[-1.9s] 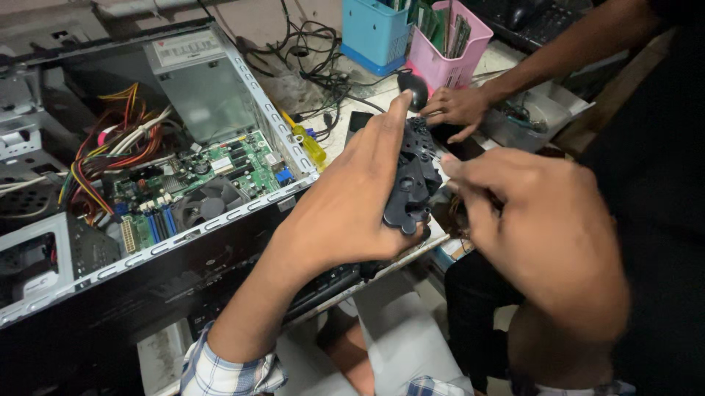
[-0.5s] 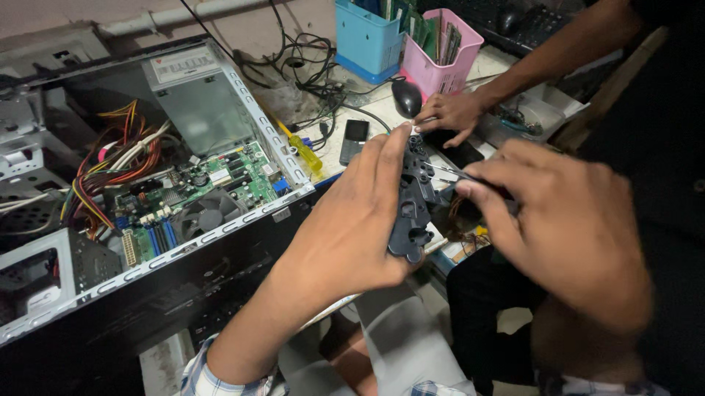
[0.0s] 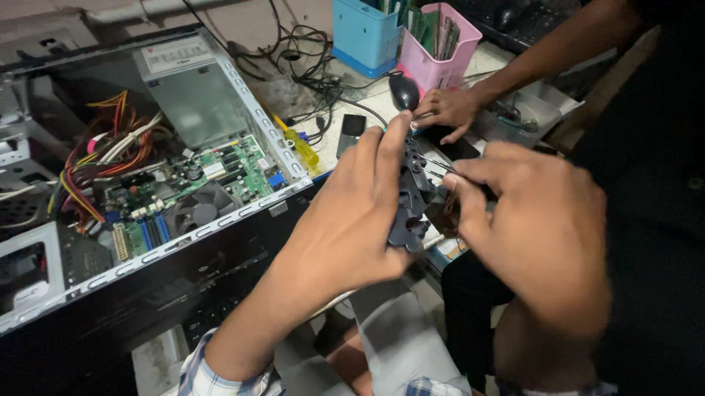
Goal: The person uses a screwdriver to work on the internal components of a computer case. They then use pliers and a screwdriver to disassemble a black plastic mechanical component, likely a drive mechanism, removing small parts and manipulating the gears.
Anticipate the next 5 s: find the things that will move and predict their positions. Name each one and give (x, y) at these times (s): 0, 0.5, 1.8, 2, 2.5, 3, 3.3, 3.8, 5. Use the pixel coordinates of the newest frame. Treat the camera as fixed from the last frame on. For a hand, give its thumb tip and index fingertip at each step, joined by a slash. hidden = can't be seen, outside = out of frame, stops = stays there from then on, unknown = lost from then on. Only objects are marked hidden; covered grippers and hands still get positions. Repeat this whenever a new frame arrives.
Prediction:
black plastic geared cartridge: (412, 192) (419, 198) (423, 202) (423, 202) (422, 196) (428, 204) (428, 204) (427, 203) (429, 198)
metal tweezers: (460, 176) (471, 179) (480, 187) (478, 185) (465, 189) (480, 193) (475, 193) (476, 192) (465, 184)
left hand: (402, 242)/(396, 115) (409, 251)/(407, 119) (411, 256)/(406, 143) (409, 253)/(408, 147) (419, 242)/(404, 136) (419, 257)/(416, 157) (420, 253)/(415, 160) (414, 254)/(415, 162) (431, 254)/(411, 156)
right hand: (454, 179)/(458, 168) (463, 179)/(467, 165) (470, 195)/(481, 179) (479, 193)/(489, 184) (460, 190)/(469, 177) (476, 196)/(481, 179) (474, 199)/(483, 183) (475, 199)/(486, 184) (458, 189)/(454, 186)

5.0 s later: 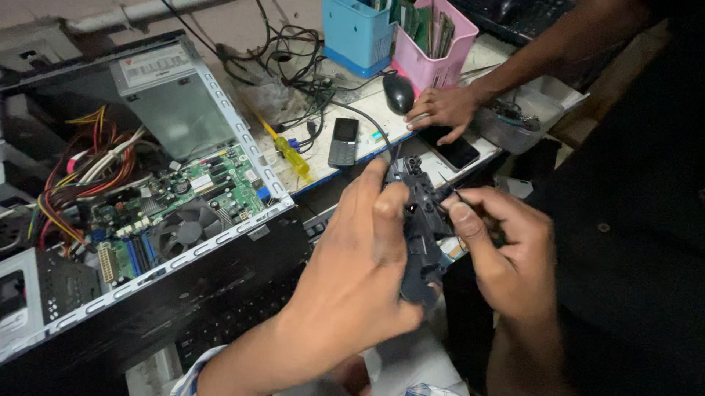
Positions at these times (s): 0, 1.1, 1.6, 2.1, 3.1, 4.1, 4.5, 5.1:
black plastic geared cartridge: (422, 225) (435, 224) (406, 218) (421, 222) (395, 237) (385, 233) (384, 234) (386, 243)
metal tweezers: (463, 201) (460, 221) (467, 226) (501, 228) (507, 184) (490, 167) (459, 144) (410, 154)
left hand: (426, 282)/(399, 183) (404, 296)/(422, 211) (409, 270)/(389, 207) (425, 272)/(410, 240) (391, 259)/(372, 199) (401, 258)/(364, 198) (400, 259)/(362, 200) (399, 268)/(364, 204)
right hand: (454, 208)/(450, 203) (467, 221)/(484, 210) (482, 237)/(462, 207) (482, 218)/(468, 199) (508, 206)/(498, 168) (469, 186)/(455, 178) (439, 180)/(426, 172) (412, 172)/(401, 173)

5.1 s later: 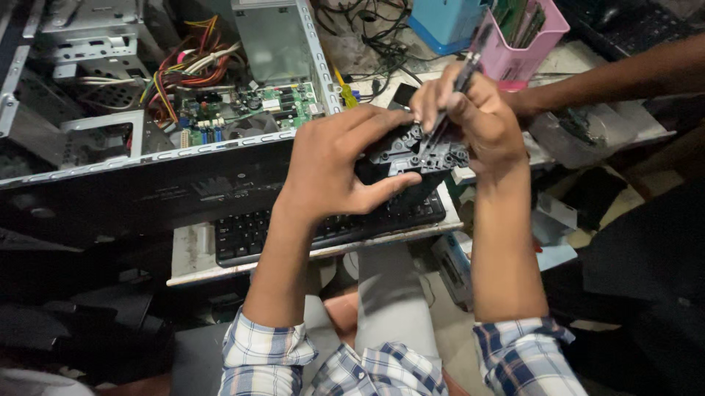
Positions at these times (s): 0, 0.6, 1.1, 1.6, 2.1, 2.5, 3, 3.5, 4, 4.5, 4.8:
black plastic geared cartridge: (413, 154) (416, 156) (418, 155) (415, 155) (420, 156) (422, 158) (421, 158) (422, 160) (425, 162) (420, 178) (398, 197)
metal tweezers: (457, 86) (470, 109) (470, 86) (475, 93) (478, 110) (481, 113) (468, 104) (474, 108) (477, 117) (470, 162) (448, 172)
left hand: (418, 180)/(405, 114) (421, 184)/(407, 117) (423, 182)/(409, 118) (421, 182)/(410, 117) (423, 185)/(410, 119) (426, 189)/(413, 121) (426, 185)/(415, 117) (424, 188)/(412, 122) (424, 191)/(413, 122) (411, 198)/(403, 144) (415, 199)/(403, 143)
right hand: (453, 98)/(445, 106) (477, 114)/(459, 120) (462, 103)/(453, 109) (475, 111)/(460, 114) (485, 119)/(469, 121) (494, 123)/(471, 122) (470, 113)/(461, 119) (479, 119)/(461, 126) (485, 125)/(463, 128) (473, 155)/(460, 154) (442, 169)/(432, 162)

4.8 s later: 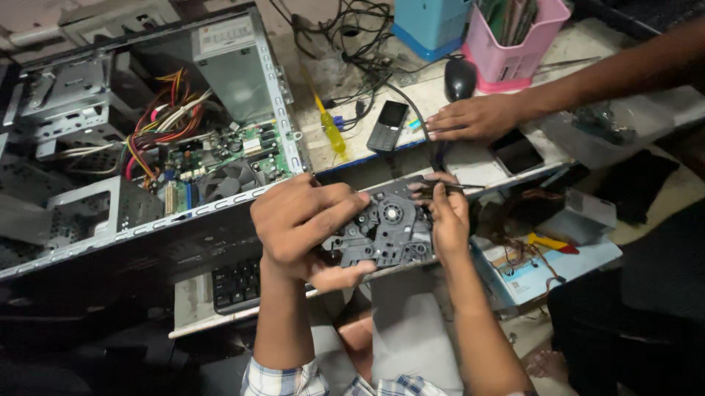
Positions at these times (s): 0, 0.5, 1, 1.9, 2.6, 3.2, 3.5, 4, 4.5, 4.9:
black plastic geared cartridge: (382, 231) (390, 221) (397, 211) (397, 204) (380, 228) stops
metal tweezers: (446, 186) (447, 198) (458, 198) (469, 188) (513, 283) (450, 315) (453, 319) (452, 318) (459, 324) (452, 316)
right hand: (439, 184)/(428, 176) (427, 199)/(420, 174) (429, 191)/(426, 169) (441, 189)/(448, 173) (510, 285)/(532, 269) (418, 300)/(460, 307) (420, 298)/(459, 307) (420, 298)/(462, 306) (417, 286)/(448, 302) (419, 286)/(460, 302)

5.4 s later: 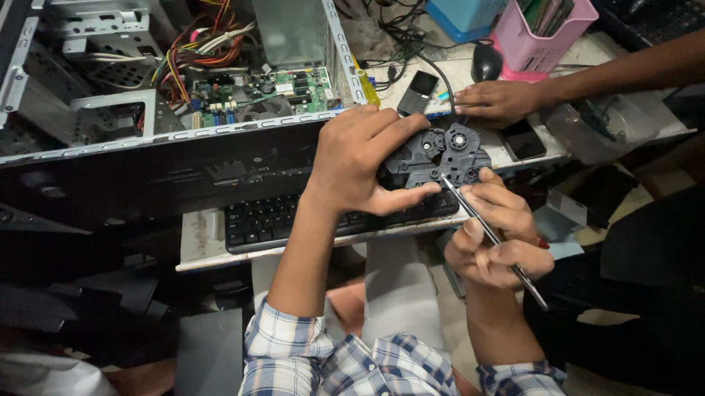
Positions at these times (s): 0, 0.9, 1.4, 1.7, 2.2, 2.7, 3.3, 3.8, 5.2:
black plastic geared cartridge: (437, 158) (433, 181) (434, 174) (430, 173) (429, 172) (433, 168) (456, 171) (465, 194) (455, 190)
metal tweezers: (493, 239) (525, 178) (512, 168) hidden hidden hidden hidden hidden hidden
teal-handled pliers: (596, 119) (596, 119) (596, 119) (596, 119) (605, 140) (616, 168) (689, 235) (610, 225) (564, 233)
left hand: (436, 187)/(419, 122) (426, 209)/(421, 137) (431, 199)/(414, 133) (421, 198)/(410, 131) (421, 203)/(410, 133) (425, 197)/(413, 128) (463, 210)/(433, 148) (487, 224)/(440, 168) (475, 213)/(439, 166)
right hand: (467, 217)/(508, 225) (512, 173)/(531, 173) (501, 167)/(523, 167) (543, 157)/(576, 160) (582, 120)/(608, 114) outside/(671, 122) outside/(692, 135) outside/(641, 149) (632, 345)/(599, 187)

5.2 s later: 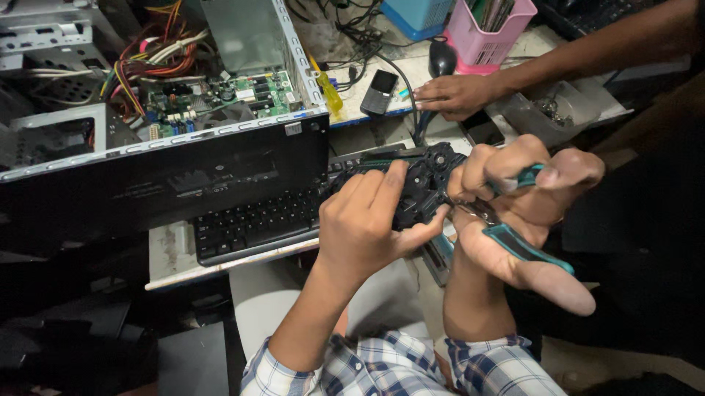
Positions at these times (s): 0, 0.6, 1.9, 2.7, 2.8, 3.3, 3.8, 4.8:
right hand: (580, 313)/(544, 173) (585, 317)/(546, 186) (594, 308)/(551, 162) (598, 300)/(555, 174) (597, 308)/(555, 176) (593, 305)/(553, 162) (581, 311)/(548, 178) (600, 314)/(556, 179)

